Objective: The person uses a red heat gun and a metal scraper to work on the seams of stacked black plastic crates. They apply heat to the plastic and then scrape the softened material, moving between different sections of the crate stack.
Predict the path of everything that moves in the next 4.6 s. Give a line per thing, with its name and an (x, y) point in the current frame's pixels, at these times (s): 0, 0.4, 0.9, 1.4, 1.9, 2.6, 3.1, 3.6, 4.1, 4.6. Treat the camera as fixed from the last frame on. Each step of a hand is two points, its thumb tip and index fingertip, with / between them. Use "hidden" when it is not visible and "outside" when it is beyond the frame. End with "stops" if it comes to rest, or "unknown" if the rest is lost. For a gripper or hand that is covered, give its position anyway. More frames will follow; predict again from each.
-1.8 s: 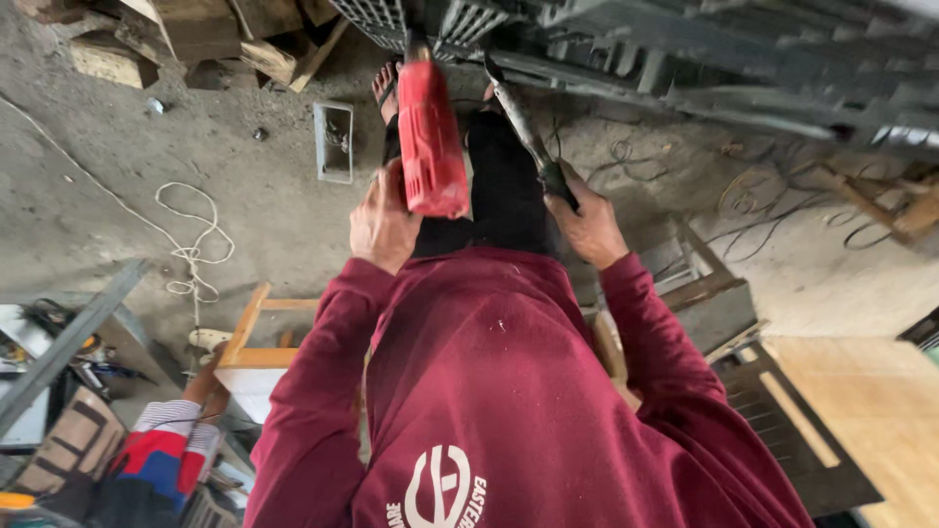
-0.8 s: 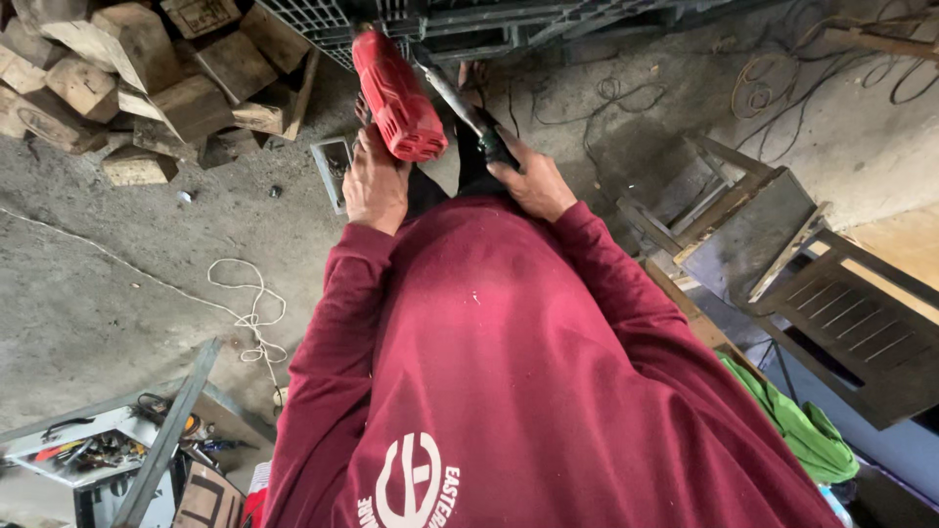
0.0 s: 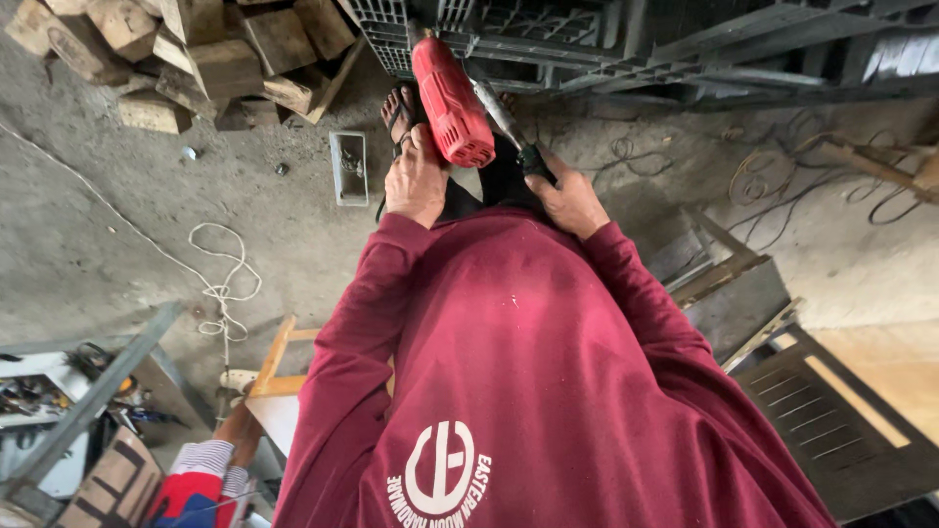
left hand: (449, 160)/(419, 127) (452, 162)/(421, 128) (453, 160)/(427, 134) (455, 156)/(427, 136) (456, 158)/(429, 131) (457, 146)/(424, 117) (461, 144)/(431, 123) (460, 144)/(433, 127) (460, 142)/(431, 125) (453, 147)/(422, 120)
right hand: (532, 178)/(541, 143) (535, 176)/(543, 143) (538, 173)/(543, 141) (542, 168)/(552, 143) stops

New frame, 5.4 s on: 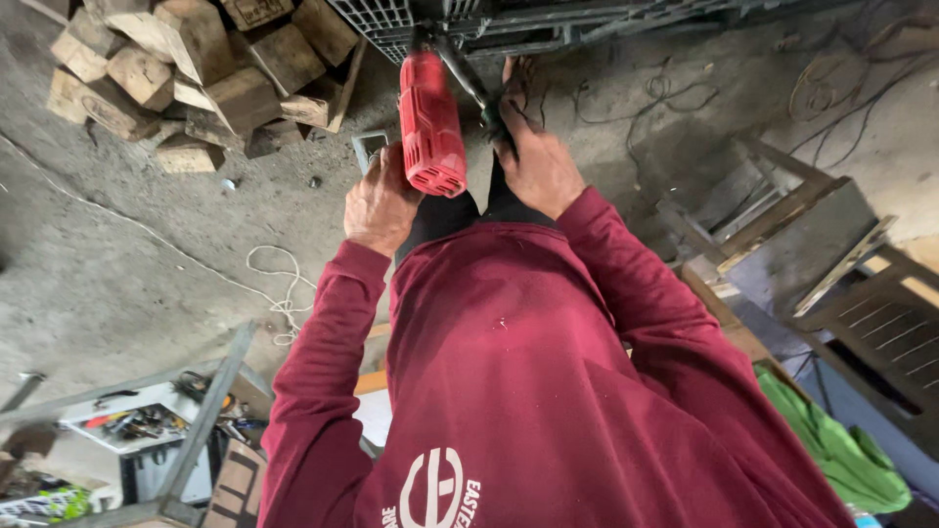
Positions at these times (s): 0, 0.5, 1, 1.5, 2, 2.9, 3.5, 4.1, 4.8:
metal scraper with dark handle: (472, 89) (462, 62) (468, 53) (468, 64) (468, 55) (460, 43) (454, 47) (465, 49) (466, 42)
left hand: (429, 179)/(408, 150) (424, 176)/(396, 143) (427, 178)/(398, 138) (427, 176)/(394, 140) (426, 178)/(396, 140) (430, 175)/(397, 137) (430, 174)/(400, 133) (430, 174)/(400, 135) (430, 171)/(393, 135)
right hand: (501, 146)/(504, 103) (501, 133)/(499, 80) (495, 116)/(497, 58) (497, 140)/(505, 94) (501, 127)/(501, 101) (496, 101)/(489, 43) (482, 104)/(484, 42) (499, 108)/(497, 63) (484, 114)/(493, 52)

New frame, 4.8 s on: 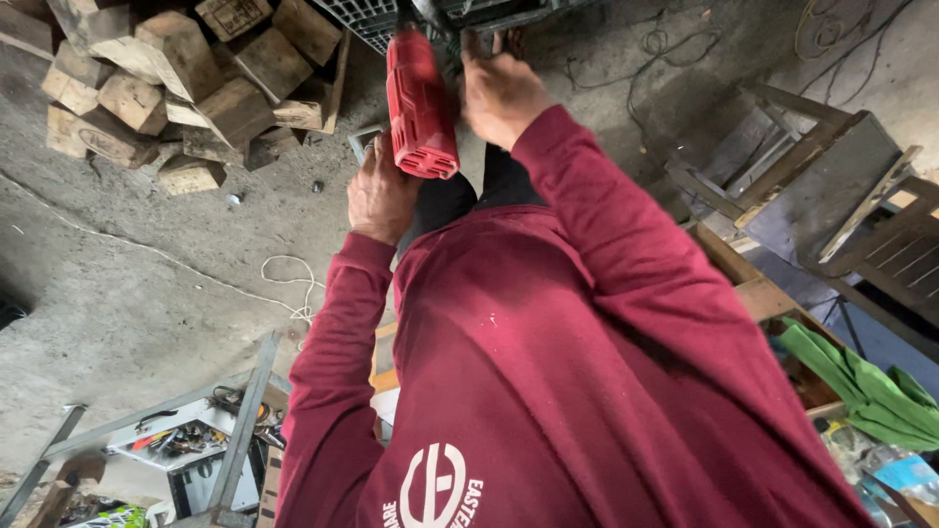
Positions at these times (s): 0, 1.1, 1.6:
metal scraper with dark handle: (445, 25) (447, 43) (451, 47)
right hand: (472, 96)/(473, 31) (482, 109)/(485, 51) (483, 121)/(489, 58)

